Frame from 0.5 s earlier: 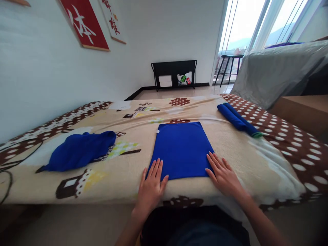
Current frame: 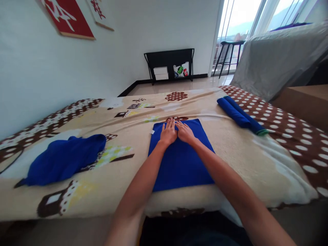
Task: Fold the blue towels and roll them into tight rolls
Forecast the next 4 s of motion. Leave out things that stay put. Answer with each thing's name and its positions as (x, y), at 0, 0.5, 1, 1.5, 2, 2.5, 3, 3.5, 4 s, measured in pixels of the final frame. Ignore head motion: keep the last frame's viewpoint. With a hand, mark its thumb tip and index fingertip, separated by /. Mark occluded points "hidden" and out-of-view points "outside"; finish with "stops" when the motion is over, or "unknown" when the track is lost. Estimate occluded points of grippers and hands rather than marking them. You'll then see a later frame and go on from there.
left hand: (177, 131)/(176, 121) (168, 129)/(162, 123) (178, 129)/(176, 123) (166, 131)/(163, 124) (172, 171)/(175, 156) (139, 196)/(151, 185) (140, 194)/(149, 188) (138, 192)/(148, 186) (135, 196)/(144, 192)
right hand: (174, 134)/(174, 126) (189, 126)/(192, 120) (175, 129)/(175, 123) (190, 128)/(192, 121) (195, 165)/(189, 152) (224, 185)/(213, 175) (227, 182)/(219, 179) (227, 181)/(218, 178) (231, 183)/(222, 180)

